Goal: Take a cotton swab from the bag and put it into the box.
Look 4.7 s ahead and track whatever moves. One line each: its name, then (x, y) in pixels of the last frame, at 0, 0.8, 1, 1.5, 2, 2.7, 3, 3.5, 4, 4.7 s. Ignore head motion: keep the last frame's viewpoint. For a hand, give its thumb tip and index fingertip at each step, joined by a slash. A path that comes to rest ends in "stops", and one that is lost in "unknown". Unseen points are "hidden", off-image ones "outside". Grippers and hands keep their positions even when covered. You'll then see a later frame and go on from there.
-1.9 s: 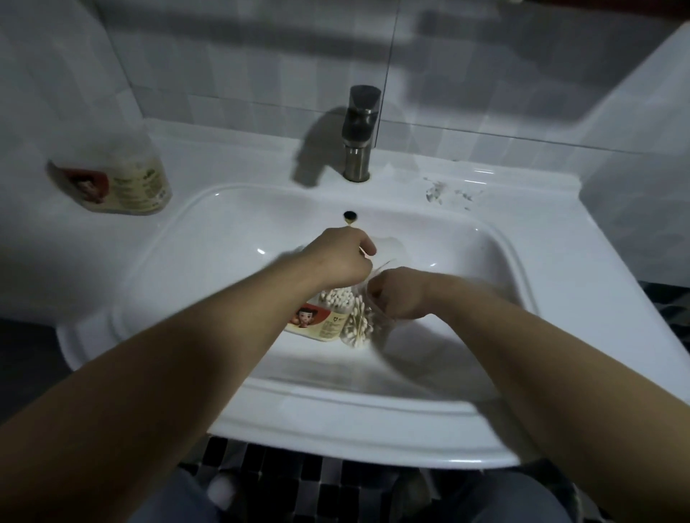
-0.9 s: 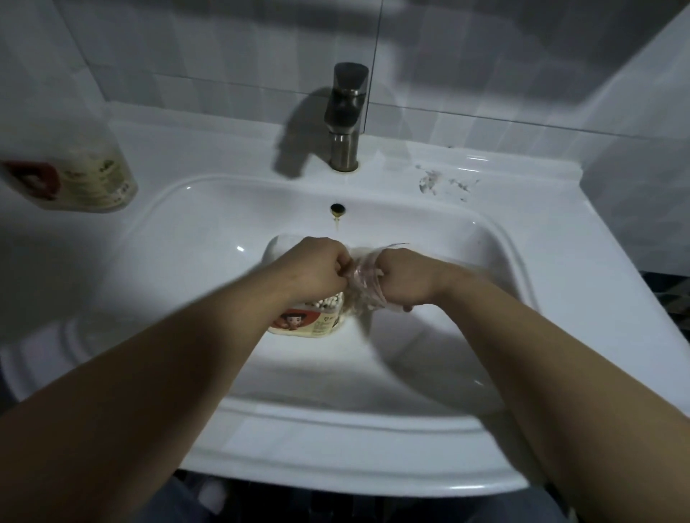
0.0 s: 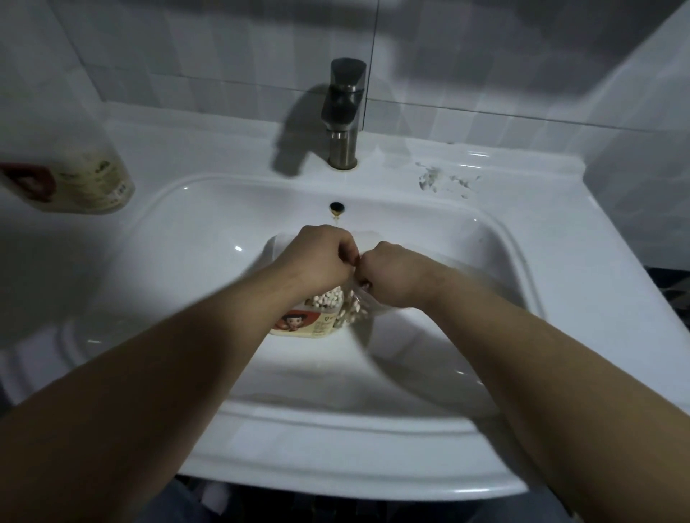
clear plastic bag of cotton swabs: (358, 297) (367, 300) (368, 300) (366, 293) (369, 291) stops
bunch of wooden cotton swabs: hidden hidden hidden (372, 268) (377, 255) (376, 219) (375, 227) (370, 234) (351, 218) (342, 214)
left hand: (344, 260)/(358, 259) (366, 278)/(371, 270) (363, 284)/(370, 269) (357, 282)/(360, 258) (362, 271)/(360, 256) (379, 243)/(374, 220) (362, 244)/(368, 247) (365, 239)/(372, 252) (353, 219)/(359, 238) (357, 213)/(357, 230)
right hand: (369, 280)/(373, 294) (383, 278)/(360, 276) (374, 284)/(360, 276) (386, 269)/(368, 269) (384, 258)/(376, 257) (379, 226)/(378, 218) (378, 219)/(374, 206) (376, 225)/(372, 220) (379, 221)/(373, 224) (363, 252)/(361, 251)

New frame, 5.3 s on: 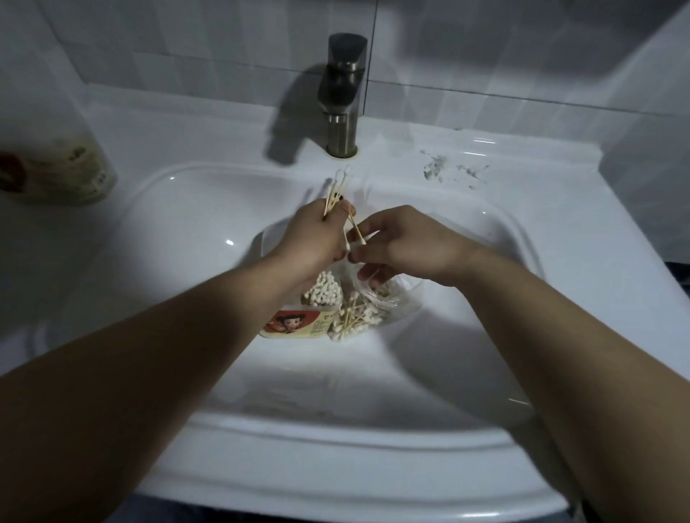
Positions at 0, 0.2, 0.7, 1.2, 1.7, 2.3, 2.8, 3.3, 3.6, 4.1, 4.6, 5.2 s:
clear plastic bag of cotton swabs: (374, 299) (374, 299) (374, 299) (374, 299) (374, 299) (374, 299) (374, 299) (374, 299) (353, 311) (356, 307) (365, 293) (370, 285)
bunch of wooden cotton swabs: (336, 202) (339, 201) (345, 206) (361, 230) (360, 231) (348, 225) (334, 216) (345, 227) (347, 231) (346, 235) (340, 229) (338, 228)
left hand: (343, 198)/(355, 213) (347, 199)/(359, 211) (349, 203)/(362, 224) (379, 234)/(383, 245) (380, 229)/(388, 256) (361, 227)/(366, 246) (361, 226)/(339, 230) (369, 238)/(355, 254) (369, 240)/(354, 263) (364, 244)/(343, 257) (347, 246)/(335, 253) (341, 244)/(336, 249)
right hand: (355, 253)/(352, 248) (354, 236)/(353, 257) (354, 245)/(367, 249) (366, 207)/(353, 209) (364, 203)/(353, 208) (357, 214)/(338, 208) (389, 272)/(385, 284) (378, 288)/(382, 298) (370, 300)/(373, 309) (383, 278)/(391, 288) (387, 260)/(366, 268) (398, 236)/(377, 240)

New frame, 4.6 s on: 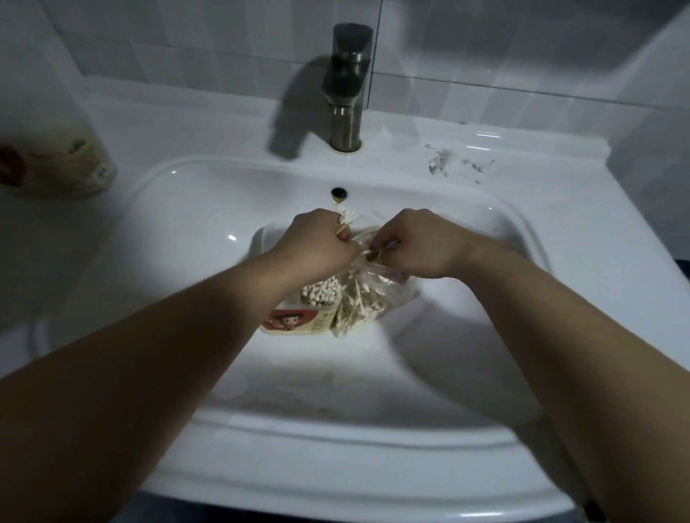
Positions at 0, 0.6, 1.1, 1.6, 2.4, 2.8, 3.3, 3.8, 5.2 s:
bunch of wooden cotton swabs: (344, 224) (342, 223) (349, 225) (359, 228) (353, 214) (351, 211) (359, 215) (370, 232) (355, 219)
left hand: (351, 241)/(339, 248) (345, 239)/(340, 245) (375, 224)/(361, 244) (373, 230)/(369, 253) (358, 209)/(358, 249) (362, 205)/(368, 236) (371, 222)/(372, 241) (380, 239)/(384, 244) (372, 222)/(372, 248)
right hand: (392, 256)/(370, 264) (403, 232)/(381, 236) (390, 230)/(380, 236) (384, 234)/(380, 232) (411, 211)/(407, 204) (389, 222)/(388, 211) (397, 187)/(387, 196) (373, 206)/(369, 209) (369, 207)/(355, 183)

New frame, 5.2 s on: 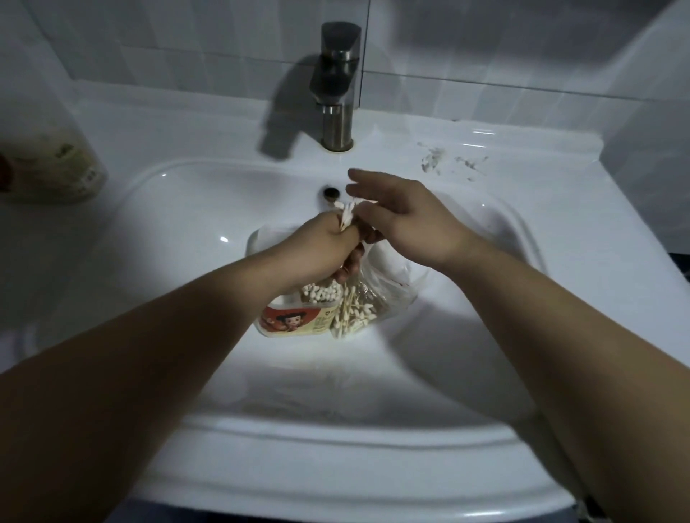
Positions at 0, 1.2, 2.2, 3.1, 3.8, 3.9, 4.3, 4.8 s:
clear plastic bag of cotton swabs: (373, 290) (350, 303) (363, 292) (367, 289) stops
bunch of wooden cotton swabs: (347, 219) (345, 222) (344, 227) (356, 238) (335, 215) (335, 213) (337, 208) (321, 202)
left hand: (365, 221)/(365, 247) (365, 220)/(351, 240) (369, 222)/(355, 251) (369, 245)/(358, 257) (354, 221)/(349, 231) (359, 212)/(352, 230) (363, 202)/(367, 218) (354, 192)/(352, 205)
right hand: (361, 206)/(346, 182) (362, 307)/(372, 302) (382, 265)/(370, 274) (386, 251)/(376, 254) (393, 225)/(387, 216) (391, 218)/(386, 207) (375, 213)/(371, 204) (368, 217)/(361, 207)

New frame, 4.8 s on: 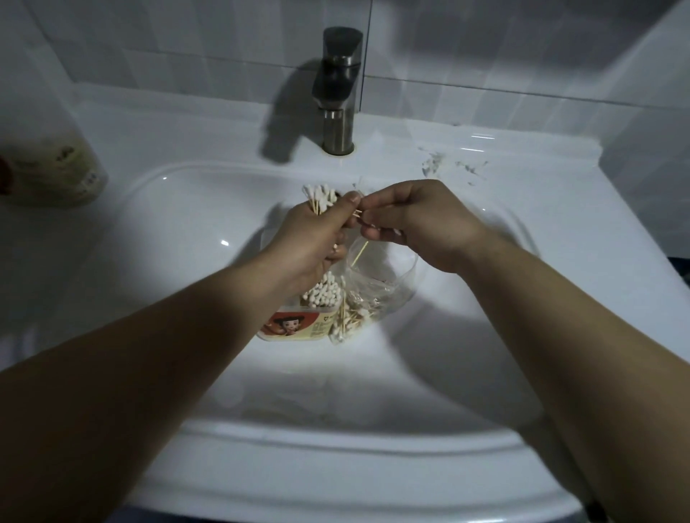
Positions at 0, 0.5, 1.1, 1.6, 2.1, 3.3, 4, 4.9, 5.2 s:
clear plastic bag of cotton swabs: (373, 291) (373, 291) (373, 291) (373, 291) (373, 291) (356, 312) (365, 287) (373, 289) (373, 289)
bunch of wooden cotton swabs: (322, 206) (310, 197) (320, 210) (320, 205) (339, 217) (340, 212) (333, 212) (330, 208) (324, 207)
left hand: (355, 197)/(353, 209) (341, 183)/(346, 201) (328, 190)/(343, 206) (344, 194)/(350, 210) (353, 203)/(371, 220) (360, 208)/(359, 234) (347, 207)/(352, 230) (360, 197)/(354, 222) (351, 201)/(348, 220)
right hand: (370, 221)/(362, 211) (368, 226)/(359, 218) (365, 220)/(353, 223) (360, 238)/(363, 192) (376, 215)/(371, 187) (367, 287)/(379, 296) (374, 244)/(368, 254) (376, 217)/(361, 217) (361, 228)/(346, 226)

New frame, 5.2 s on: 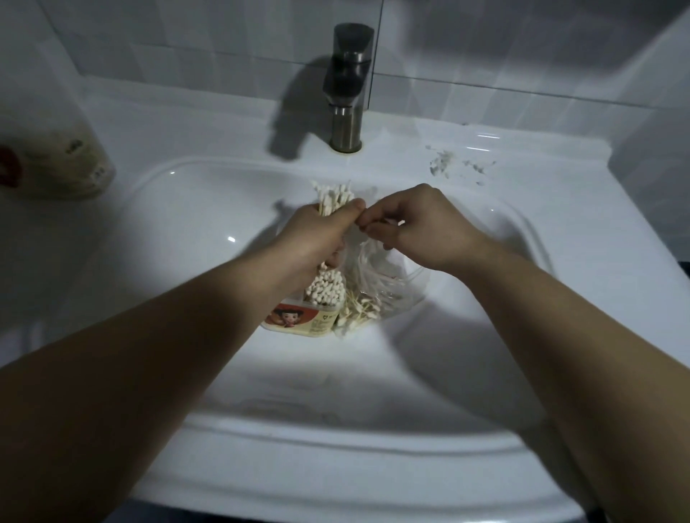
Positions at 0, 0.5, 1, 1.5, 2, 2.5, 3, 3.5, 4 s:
bunch of wooden cotton swabs: (331, 204) (331, 201) (313, 194) (338, 214) (348, 215) (347, 224) (344, 234) (342, 243) (346, 245)
left hand: (358, 199)/(355, 218) (357, 193)/(358, 214) (334, 180)/(352, 193) (357, 193)/(375, 216) (373, 217)/(373, 230) (366, 234)/(378, 240) (366, 232)/(382, 233) (363, 241)/(381, 240) (359, 238)/(379, 237)
right hand: (368, 226)/(353, 224) (365, 240)/(363, 238) (368, 251)/(378, 231) (370, 209)/(365, 192) (376, 201)/(362, 194) (350, 224)/(340, 211) (334, 290)/(335, 182) (334, 285)/(331, 191) (326, 290)/(327, 201)

